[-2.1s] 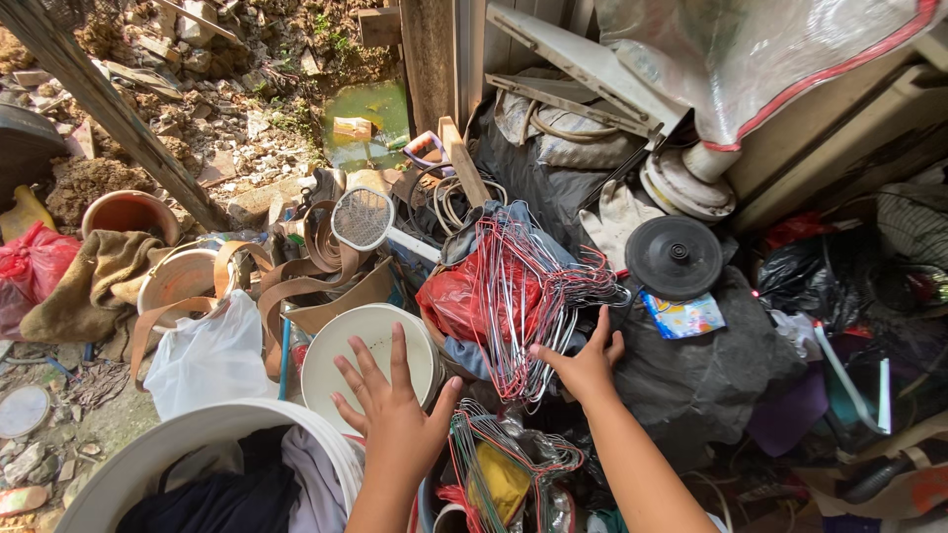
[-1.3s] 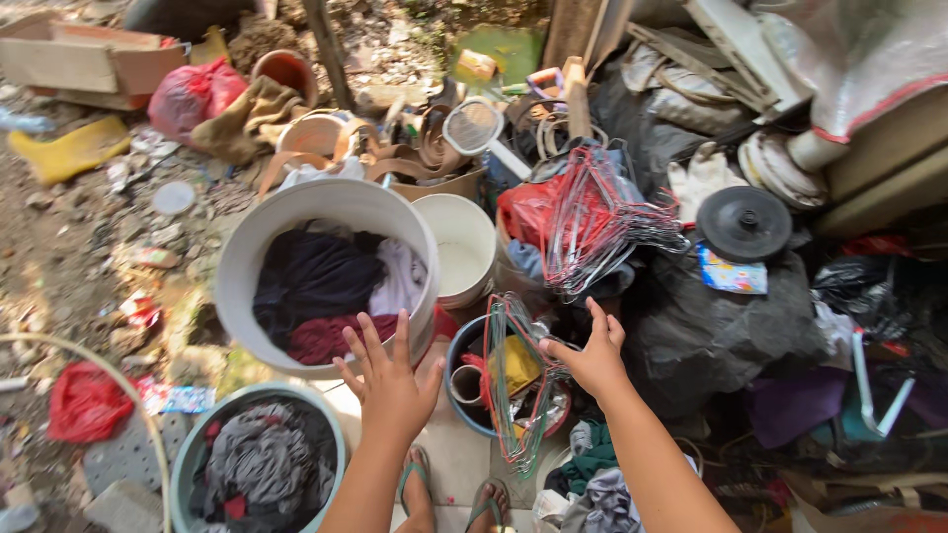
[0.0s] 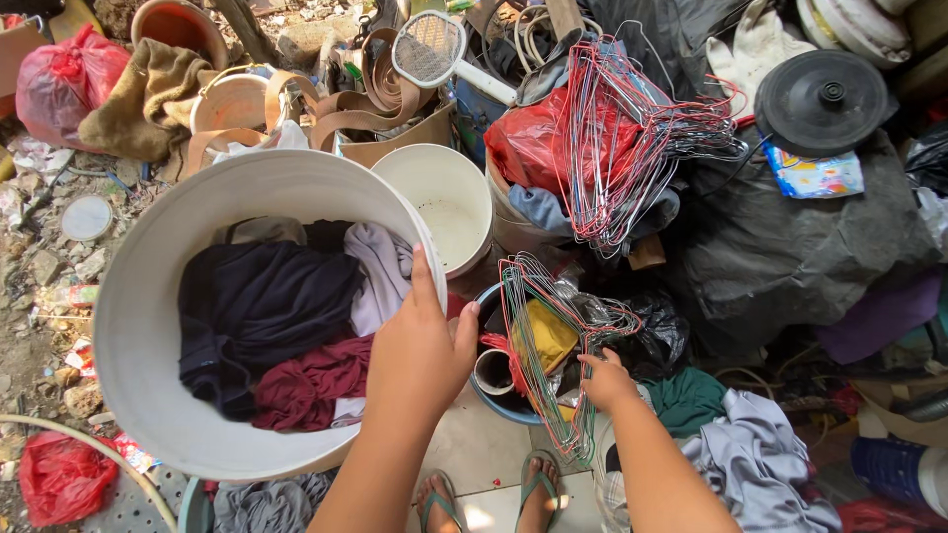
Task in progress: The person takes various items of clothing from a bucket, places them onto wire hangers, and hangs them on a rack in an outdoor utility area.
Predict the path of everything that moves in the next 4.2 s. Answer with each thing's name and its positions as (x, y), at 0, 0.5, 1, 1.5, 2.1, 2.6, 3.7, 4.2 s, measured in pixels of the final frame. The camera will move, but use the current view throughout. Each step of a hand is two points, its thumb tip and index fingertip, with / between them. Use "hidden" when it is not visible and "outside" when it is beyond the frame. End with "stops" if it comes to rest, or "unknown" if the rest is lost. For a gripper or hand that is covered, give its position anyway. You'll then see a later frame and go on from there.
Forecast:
silver wire hanger: hidden hidden hidden hidden hidden hidden (626, 345) (609, 305)
red wire hanger: hidden (563, 329) (598, 351) (568, 345) (593, 379) (555, 381) (578, 348) (578, 348)
left hand: (475, 308)/(414, 246) (478, 288)/(407, 234) (464, 287)/(393, 239) (579, 356)/(583, 325) (608, 393)/(618, 376) (586, 411)/(581, 407) (574, 376)/(582, 348) (455, 433)/(443, 405)
right hand: (585, 385)/(581, 358) (577, 348)/(589, 338) (593, 336)/(595, 334) (601, 345)/(586, 341) (654, 363)/(648, 358) (671, 373)/(672, 379) (665, 351)/(660, 352) (666, 327)/(653, 315)

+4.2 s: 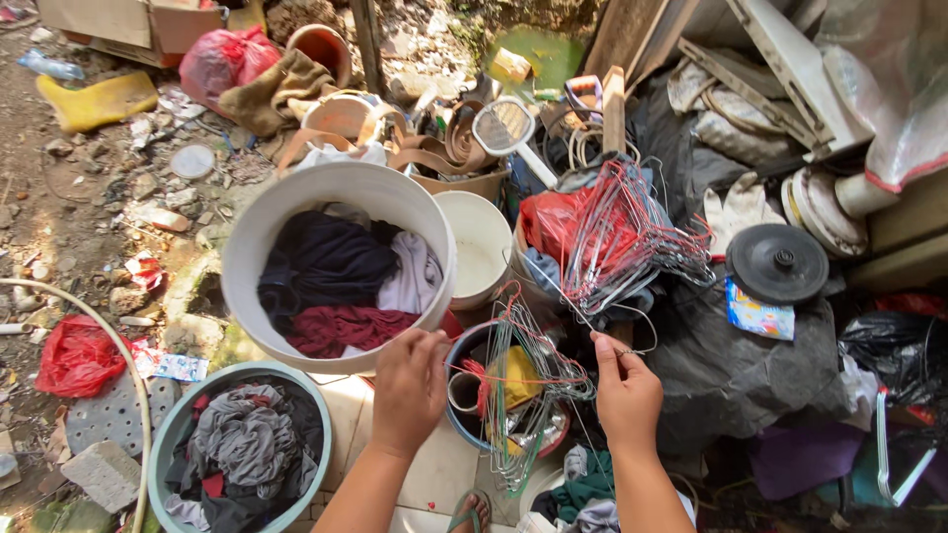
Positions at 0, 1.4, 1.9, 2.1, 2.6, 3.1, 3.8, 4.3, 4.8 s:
dark navy shorts: (321, 266) (345, 269) (360, 240) (365, 186) (352, 244) (299, 264) (323, 266) (239, 258) (266, 214)
silver wire hanger: (570, 318) (360, 229) (429, 228) (430, 221) (389, 182) (379, 209) (401, 163) (277, 198) (291, 114)
left hand: (438, 360)/(438, 336) (354, 307)/(324, 269) (327, 188)/(334, 189) (269, 75)/(296, 91) (237, 178)/(178, 137) (341, 291)/(338, 244) (236, 165)/(205, 126) (239, 143)/(217, 92) (158, 16)/outside
right hand: (603, 341)/(598, 337) (381, 248)/(411, 242) (414, 268)/(445, 263) (382, 248)/(413, 239) (392, 194)/(417, 208) (364, 269)/(406, 241) (448, 191)/(454, 230) (330, 224)/(314, 214) (342, 200)/(334, 176)

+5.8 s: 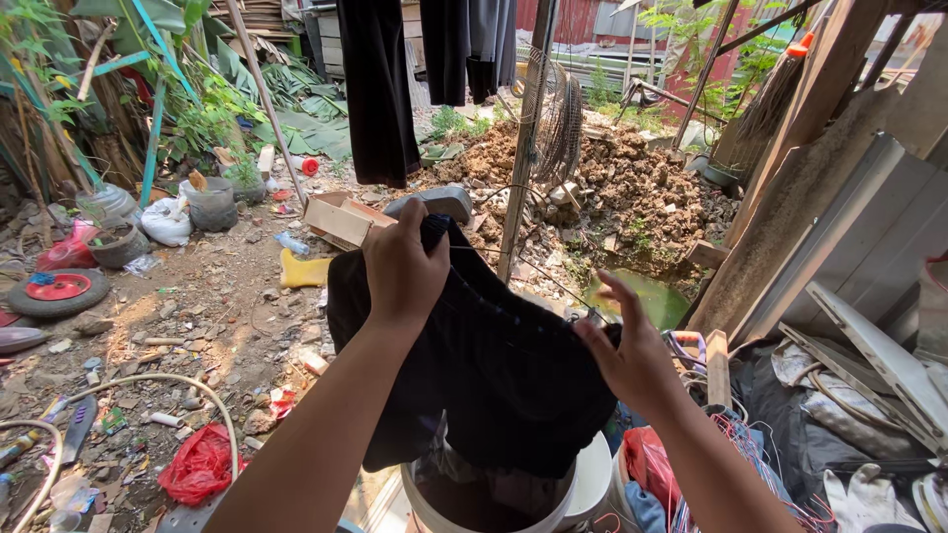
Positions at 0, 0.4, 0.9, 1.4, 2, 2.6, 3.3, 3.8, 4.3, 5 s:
dark navy shorts: (474, 363) (505, 349) (474, 291) (411, 187) (333, 11) (334, 209) stops
maroon T-shirt: (470, 499) (470, 499) (470, 499) (470, 499) (470, 499) (470, 499) (470, 499) (470, 499) (458, 485) (515, 400)
silver wire hanger: (526, 274) (508, 210) (399, 76) outside outside outside hidden hidden hidden hidden
left hand: (444, 234)/(426, 222) (389, 244)/(383, 222) (255, 181)/(278, 155) outside outside outside (447, 326)/(447, 314) (441, 431)/(450, 421) (438, 428)/(447, 420) (500, 466)/(490, 426)
right hand: (584, 326)/(603, 284) (634, 226)/(625, 219) (553, 82)/(543, 82) outside outside outside (492, 375)/(501, 327) (505, 482)/(524, 442) (474, 524)/(493, 510) (597, 392)/(590, 389)

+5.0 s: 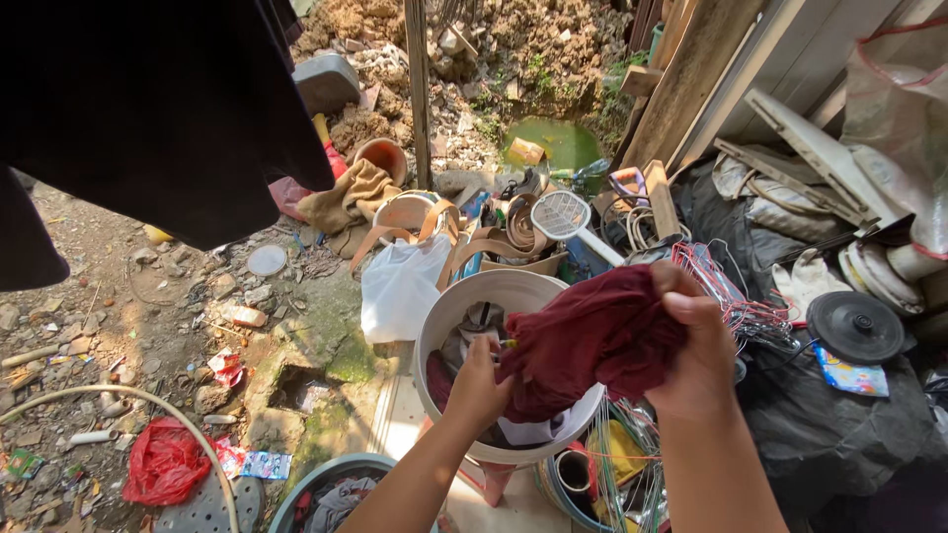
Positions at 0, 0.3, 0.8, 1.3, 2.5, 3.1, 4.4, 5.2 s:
maroon T-shirt: (590, 341) (628, 361) (586, 369) (574, 374) (597, 346) (545, 321) (533, 324) (526, 330)
red wire hanger: hidden hidden hidden hidden hidden hidden (592, 395) (617, 361)
left hand: (529, 379)/(504, 342) (492, 344)/(491, 319) (507, 322)/(508, 303) (401, 360)/(418, 259) (428, 330)/(422, 293) (426, 222)/(427, 218) (531, 370)/(539, 341) (532, 363)/(545, 342)
right hand: (670, 295)/(654, 291) (762, 304)/(801, 261) (728, 283)/(702, 268) (711, 264)/(698, 260) (720, 290)/(710, 268) (779, 211)/(752, 208) (637, 417)/(639, 392) (647, 383)/(641, 381)

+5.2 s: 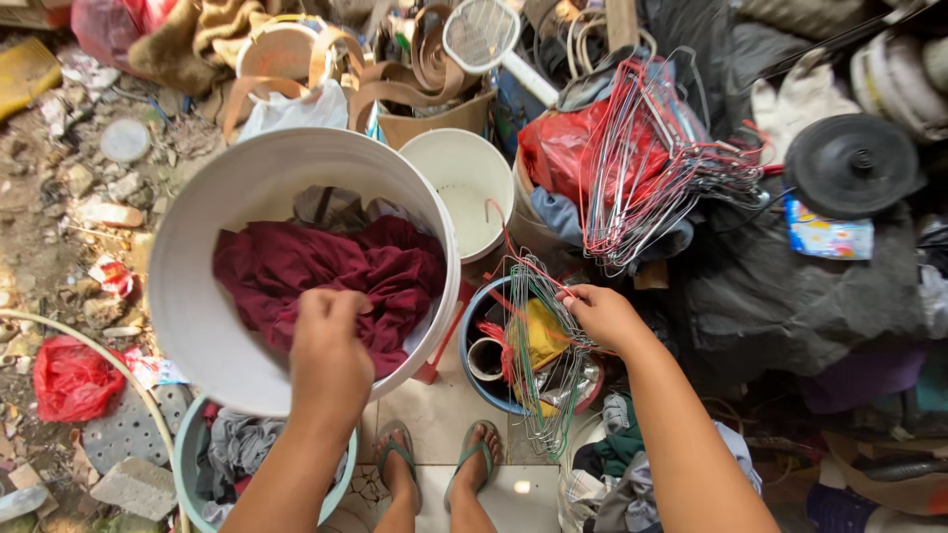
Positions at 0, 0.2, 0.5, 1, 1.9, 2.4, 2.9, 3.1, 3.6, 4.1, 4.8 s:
maroon T-shirt: (333, 281) (336, 313) (330, 365) (264, 370) (171, 495) (223, 366) (35, 361) outside outside hidden hidden
red wire hanger: (533, 274) (574, 304) outside hidden outside (524, 318) hidden hidden hidden hidden hidden
left hand: (345, 329)/(362, 297) (318, 325)/(326, 302) (216, 316)/(191, 299) (159, 279)/(158, 253) (69, 411)/(50, 344) outside unknown
right hand: (566, 302)/(563, 297) (611, 340)/(601, 328) (549, 456)/(596, 391) outside (457, 440)/(391, 417) (343, 377)/(324, 351) (389, 198)/(422, 167) outside unknown

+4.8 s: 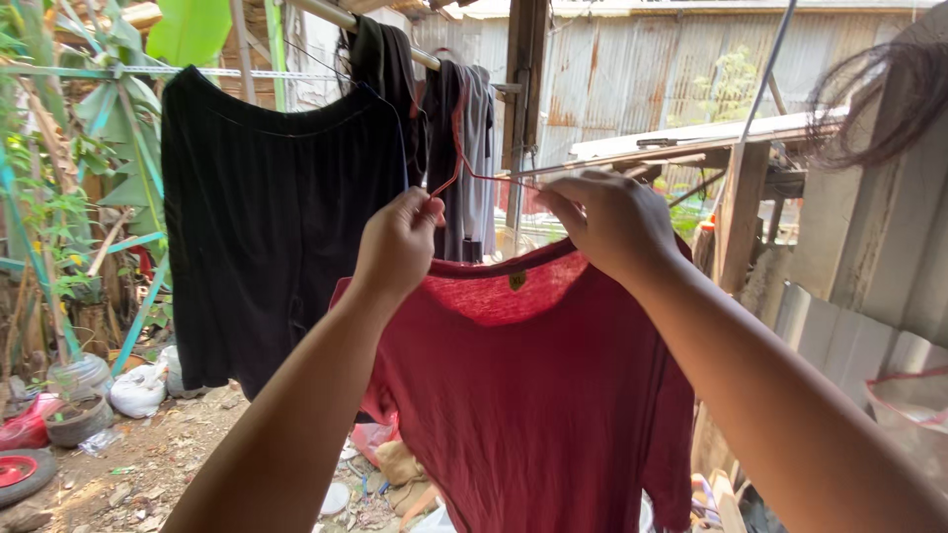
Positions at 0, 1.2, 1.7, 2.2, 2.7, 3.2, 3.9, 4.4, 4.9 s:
maroon T-shirt: (518, 392) (307, 273) (301, 266) (239, 269) (304, 274) (285, 263) (327, 418) stops
red wire hanger: (467, 175) (272, 24) (230, 38) (220, 38) (220, 38) (220, 38) hidden hidden hidden
left hand: (444, 218)/(439, 221) (86, 110)/(62, 106) (189, 205)/(170, 178) (292, 235)/(237, 192) (356, 292)/(329, 255) (344, 420)/(336, 427) outside outside outside
right hand: (544, 206)/(550, 199) (340, 60)/(335, 57) (275, 93)/(285, 83) (313, 216)/(324, 190) (425, 227)/(433, 212) (432, 272)/(447, 263) (536, 517)/(532, 491) outside outside

